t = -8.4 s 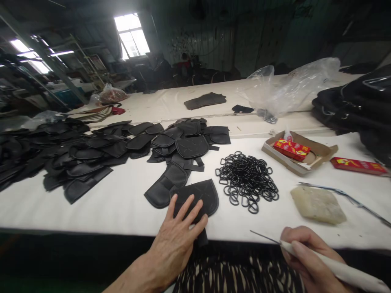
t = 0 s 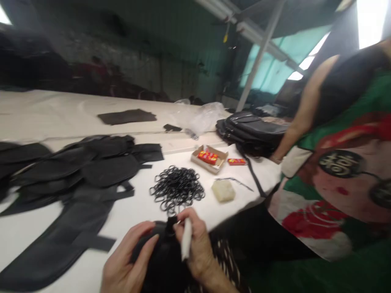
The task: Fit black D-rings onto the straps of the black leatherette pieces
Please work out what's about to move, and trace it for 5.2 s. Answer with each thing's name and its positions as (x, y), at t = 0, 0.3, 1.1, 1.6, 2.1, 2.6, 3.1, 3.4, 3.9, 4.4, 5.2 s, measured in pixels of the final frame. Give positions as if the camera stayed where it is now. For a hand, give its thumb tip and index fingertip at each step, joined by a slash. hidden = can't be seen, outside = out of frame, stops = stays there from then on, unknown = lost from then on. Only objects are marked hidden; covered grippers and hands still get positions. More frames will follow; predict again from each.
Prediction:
black leatherette piece with strap: (160, 256) (158, 257) (162, 245) (166, 246) (170, 232) (168, 231) (169, 231) (168, 230) (170, 237) (179, 242) (177, 227)
white-handled awl: (186, 234) (198, 241) outside (196, 279) (192, 250) (192, 246) (188, 246) (198, 251) (206, 235) (217, 232) (204, 225)
black D-ring: hidden hidden hidden hidden hidden hidden hidden hidden (170, 271) (178, 276) (176, 248)
left hand: (163, 223)/(161, 219) (164, 242)/(181, 256) (171, 235)/(178, 242) (176, 241)/(188, 244) (170, 228)/(184, 229) (179, 228)/(188, 227) (178, 229)/(183, 242) (174, 230)/(183, 233) (174, 241)/(182, 244) (180, 244)/(187, 252) (180, 226)/(183, 232)
right hand: (174, 223)/(172, 224) (185, 228)/(188, 223) (181, 275)/(168, 285) (187, 258)/(181, 252) (185, 235)/(185, 235) (183, 233)/(185, 234) (182, 234)/(183, 236) (190, 233)/(190, 231) (193, 223)/(199, 225) (200, 224)/(208, 226) (198, 214)/(201, 215)

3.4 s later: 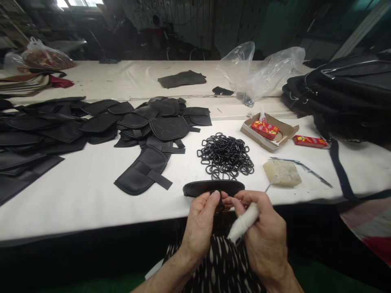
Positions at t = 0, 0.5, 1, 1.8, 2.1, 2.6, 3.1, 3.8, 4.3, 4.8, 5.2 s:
black leatherette piece with strap: (214, 189) (216, 196) (228, 206) (223, 188) (222, 187) (223, 187) (223, 187) (227, 179) (228, 179) (230, 183) (230, 183)
white-handled awl: (245, 221) (256, 210) (276, 215) (253, 198) (239, 230) (233, 232) (259, 235) (355, 209) (323, 190) (331, 209) (286, 202)
black D-ring: hidden (214, 223) (223, 234) (219, 206) (221, 204) (220, 203) (221, 203) (226, 195) (228, 196) (231, 200) (231, 200)
left hand: (220, 192)/(228, 197) (219, 201)/(226, 206) (227, 207)/(233, 217) (224, 189)/(227, 195) (224, 188)/(224, 193) (223, 188)/(224, 194) (225, 189)/(226, 193) (227, 184)/(231, 184) (229, 186)/(233, 183) (232, 188)/(236, 189) (233, 188)/(237, 189)
right hand: (237, 201)/(237, 198) (241, 192)/(248, 197) (252, 198)/(261, 203) (246, 184)/(249, 187) (231, 213)/(229, 211) (227, 213)/(226, 215) (236, 215)/(245, 219) (323, 184)/(318, 196) (303, 173)/(301, 183) (298, 191)/(291, 195) (264, 189)/(259, 197)

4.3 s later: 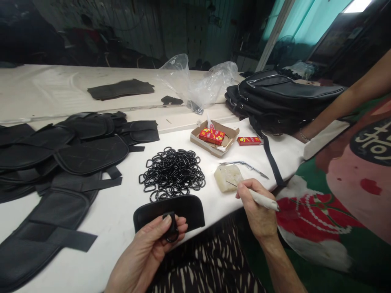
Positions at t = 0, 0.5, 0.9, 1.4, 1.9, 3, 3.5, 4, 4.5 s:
black leatherette piece with strap: (169, 214) (169, 222) (166, 224) (163, 224) (161, 227) (155, 246) hidden hidden hidden
black leatherette piece with strap: (44, 232) (44, 232) (44, 232) (44, 232) (44, 232) (44, 232) (44, 232) (26, 243) (144, 268)
white-handled awl: (257, 198) (259, 226) (226, 228) (217, 226) (241, 241) hidden hidden (227, 253) (190, 236)
black D-ring: (172, 237) (174, 243) (171, 245) (170, 246) (163, 245) hidden hidden hidden hidden
left hand: (174, 221)/(178, 217) (174, 225)/(181, 223) (172, 228)/(180, 225) (171, 228)/(179, 227) (166, 223)/(173, 232) (153, 232)/(162, 244) unknown
right hand: (241, 184)/(241, 194) (233, 212)/(229, 218) (205, 218)/(203, 228) (196, 220)/(197, 233) (215, 232)/(213, 238) unknown

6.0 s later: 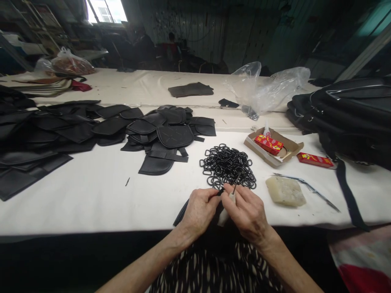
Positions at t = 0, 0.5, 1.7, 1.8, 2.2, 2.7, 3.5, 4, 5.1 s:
black leatherette piece with strap: (205, 224) (205, 225) (215, 206) (220, 211) (216, 211) (218, 216) (217, 218) stops
white-handled awl: (227, 208) (220, 209) (241, 236) (232, 256) (232, 272) (233, 245) (232, 244) (242, 235) (248, 239)
black D-ring: (221, 191) hidden hidden hidden hidden hidden hidden (218, 240) (218, 243)
left hand: (220, 197)/(222, 209) (218, 200)/(222, 183) (213, 198)/(228, 222) (214, 200)/(225, 217) (220, 211)/(225, 218) (215, 216)/(224, 221) (222, 222)/(225, 239) (219, 220)/(227, 228) (221, 220)/(226, 229)
right hand: (226, 196)/(221, 196) (218, 202)/(214, 204) (235, 213)/(233, 220) (231, 236)/(222, 244) (228, 245)/(222, 257) (226, 226)/(229, 231) (226, 226)/(229, 233) (237, 220)/(239, 222) (240, 218)/(243, 225)

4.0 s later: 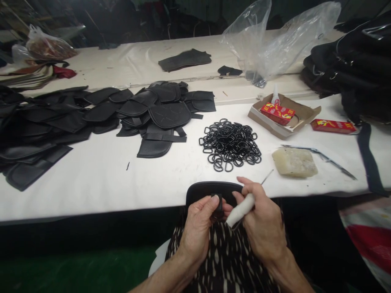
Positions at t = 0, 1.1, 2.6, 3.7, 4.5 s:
black leatherette piece with strap: (215, 195) (216, 196) (224, 174) (225, 177) (224, 177)
white-handled awl: (242, 208) (248, 212) (375, 199) (297, 210) (274, 211)
black D-ring: (218, 214) (217, 217) (221, 189) (226, 193) (221, 193)
left hand: (218, 196)/(226, 203) (220, 196)/(226, 203) (222, 179)/(226, 177) (224, 181)/(230, 182) (222, 178)/(230, 184)
right hand: (237, 195)/(239, 197) (240, 193)/(242, 199) (335, 171)/(331, 183) (264, 192)/(260, 198) (246, 200)/(247, 203)

